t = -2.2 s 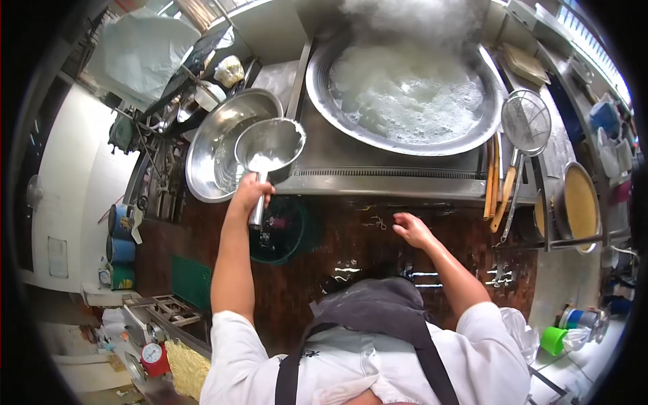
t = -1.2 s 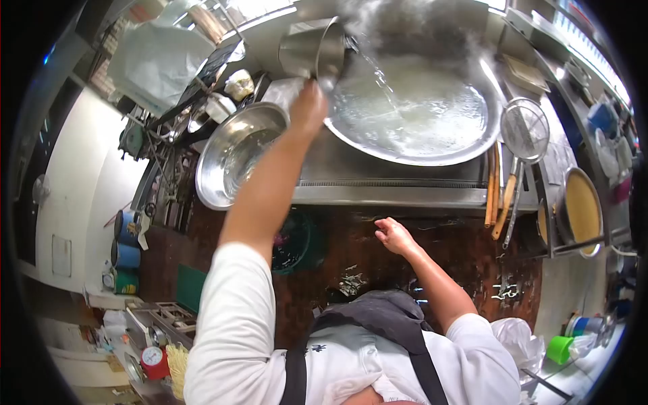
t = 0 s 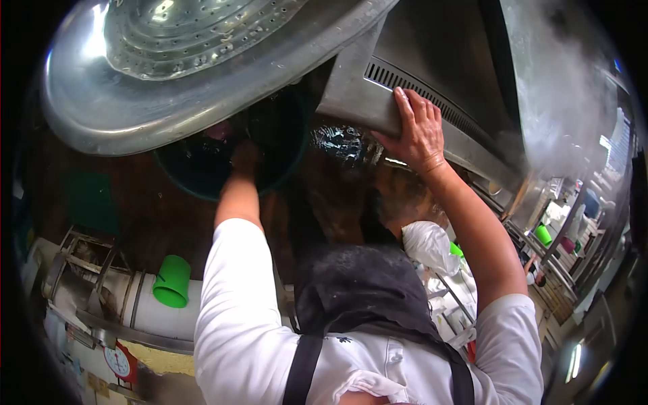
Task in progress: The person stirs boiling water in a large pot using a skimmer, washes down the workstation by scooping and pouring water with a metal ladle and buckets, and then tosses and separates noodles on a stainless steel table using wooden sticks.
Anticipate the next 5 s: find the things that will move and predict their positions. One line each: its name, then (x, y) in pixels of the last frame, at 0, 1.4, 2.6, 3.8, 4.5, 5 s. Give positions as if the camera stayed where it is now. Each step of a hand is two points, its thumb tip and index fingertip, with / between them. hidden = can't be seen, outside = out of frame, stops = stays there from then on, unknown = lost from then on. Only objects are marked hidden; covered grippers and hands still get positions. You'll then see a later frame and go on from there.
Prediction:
metal ladle: hidden hidden (222, 214) (247, 140) (136, 361) hidden
left hand: (254, 148)/(250, 145) (617, 252)/(620, 245) (245, 240)/(239, 237) (223, 182)/(225, 171) (206, 387)/(186, 381) (32, 232)/(32, 218)
right hand: (380, 133)/(397, 87) (491, 262)/(498, 254) (368, 147)/(401, 101) (352, 126)/(379, 74) (372, 139)/(400, 91) (370, 139)/(399, 90)

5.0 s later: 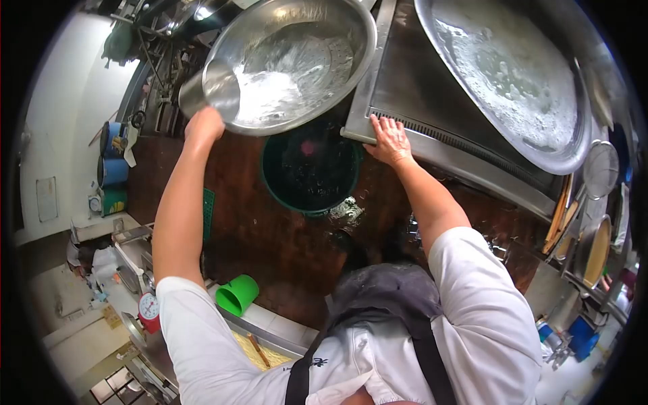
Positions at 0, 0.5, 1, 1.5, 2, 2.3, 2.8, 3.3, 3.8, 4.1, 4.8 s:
metal ladle: (210, 93) (191, 157) (308, 164) (308, 166) (309, 168) (345, 176) (489, 25) (457, 67) (434, 97) (403, 102) (396, 112)
left hand: (214, 121)/(211, 122) (216, 172)/(216, 178) (316, 184)/(312, 183) (328, 182)/(327, 178) (312, 205)/(308, 198) (346, 220)/(335, 215) (486, 70)/(476, 68) unknown
right hand: (369, 146)/(375, 115) (365, 144)/(369, 114) (365, 143)/(368, 113) (366, 141)/(369, 112) (368, 145)/(375, 116) (405, 164)/(414, 131) (499, 269)/(508, 247) (511, 269)/(520, 251) (493, 274)/(500, 256) (474, 269)/(477, 251) (285, 239)/(286, 226)

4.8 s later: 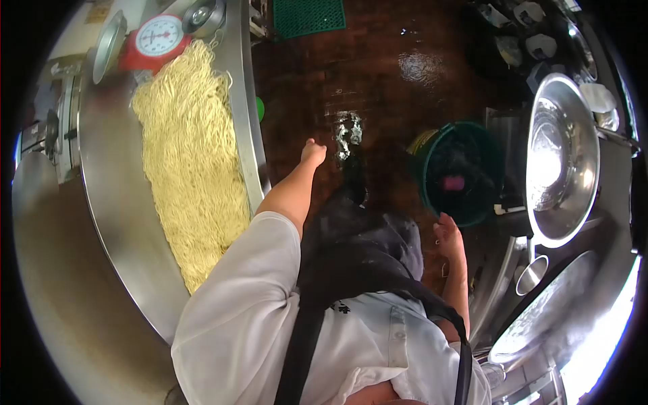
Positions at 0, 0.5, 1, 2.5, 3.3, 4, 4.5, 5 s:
bright green plastic bucket: (259, 109) (259, 109) (246, 94) (497, 122) (472, 181) (463, 176) (475, 187) (462, 188)
left hand: (323, 148)/(312, 140) (303, 89)/(289, 89) (257, 99)/(252, 98) (507, 99)/(507, 99) (473, 153)/(472, 145) (469, 161)/(469, 158) (493, 182)/(495, 183) (474, 196)/(479, 198)
right hand: (436, 226)/(443, 215) (457, 117)/(470, 122) (455, 120)/(465, 118) (488, 181)/(479, 177) (464, 201)/(454, 210) (451, 202)/(442, 204) (448, 217)/(435, 205) (410, 168)/(413, 156)

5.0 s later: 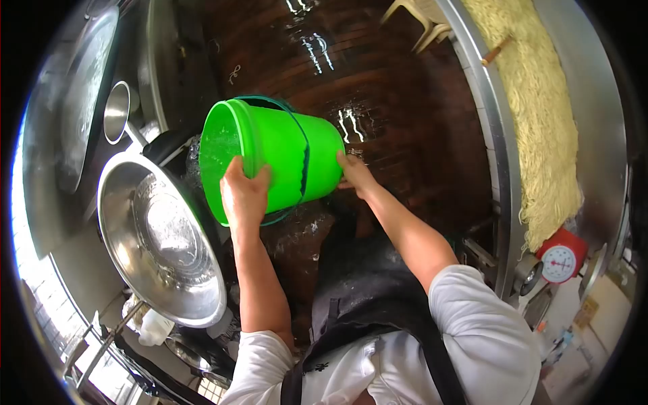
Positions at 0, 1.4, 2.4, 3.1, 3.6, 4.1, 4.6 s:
bright green plastic bucket: (271, 160) (428, 131) (453, 261) (399, 265) (372, 260) (244, 181) (246, 155)
left hand: (263, 168)/(252, 169) (418, 116)/(405, 102) (465, 261)/(462, 244) (344, 261)/(343, 256) (360, 301)/(341, 292) (233, 216)/(232, 219) (255, 186)/(252, 192)
right hand: (338, 152)/(334, 163) (451, 156)/(450, 155) (467, 286)/(463, 288) (426, 284)/(430, 280) (430, 266)/(436, 259) (274, 159)/(285, 138) (245, 139)/(241, 117)

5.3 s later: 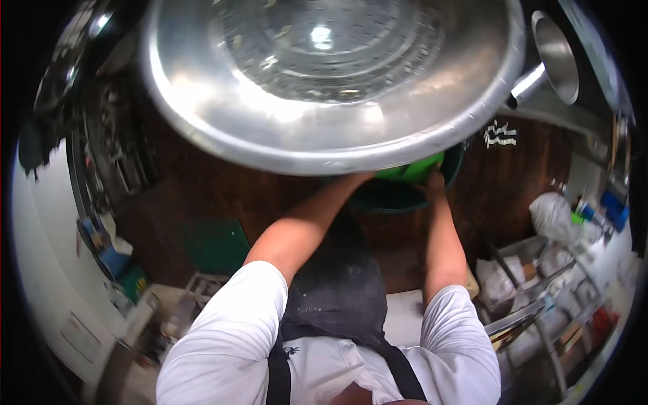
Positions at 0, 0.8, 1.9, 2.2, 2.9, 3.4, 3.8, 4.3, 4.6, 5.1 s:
bright green plastic bucket: (410, 167) (250, 247) (292, 263) (277, 245) (251, 235) (287, 292) (281, 193) (281, 170) (292, 123) (283, 119)
left hand: (390, 156)/(382, 132) (257, 326)/(254, 317) (316, 289)/(317, 283) (292, 275)/(296, 275) (276, 276)/(280, 270) (307, 315)/(308, 313) (257, 242)/(262, 245) (282, 236)/(277, 234) (309, 246)/(303, 243) (305, 228)/(301, 225)
right hand: (438, 161)/(431, 164) (317, 259)/(279, 217) (266, 284)/(260, 281) (246, 256)/(239, 252) (240, 281)/(231, 278) (269, 295)/(262, 292) (278, 173)/(276, 158) (275, 186)/(269, 171) (296, 157)/(290, 148) (420, 103)/(407, 84)

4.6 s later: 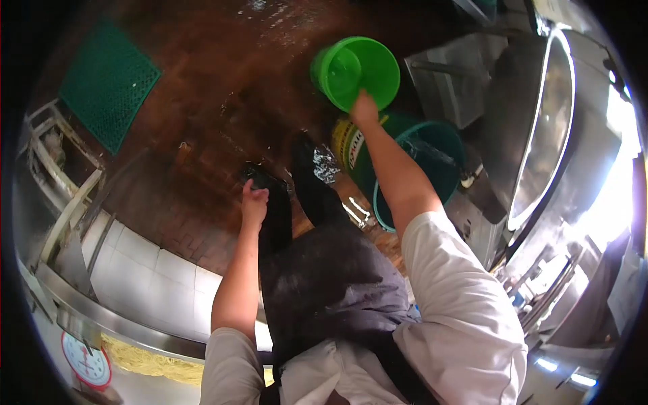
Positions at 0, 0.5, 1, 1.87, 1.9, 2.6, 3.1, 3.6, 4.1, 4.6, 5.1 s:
wooden stick: hidden hidden hidden hidden hidden hidden (359, 375) (359, 375) (356, 371) outside outside
wooden stick with dark bands: hidden hidden hidden hidden hidden hidden (293, 387) (293, 387) (297, 388) outside outside
left hand: (266, 189)/(252, 179) (290, 169)/(278, 158) (378, 182)/(368, 171) (324, 179)/(315, 172) (324, 179)/(314, 172) (291, 193)/(247, 172) outside (353, 364)/(361, 365) (363, 366)/(365, 367) outside (336, 403)/(325, 402)
right hand: (354, 105)/(358, 94) (464, 183)/(471, 170) (467, 169)/(466, 168) (459, 166)/(463, 167) (459, 167)/(463, 168) (402, 185)/(404, 161) (183, 392)/(154, 377) outside (312, 379)/(300, 380) outside outside

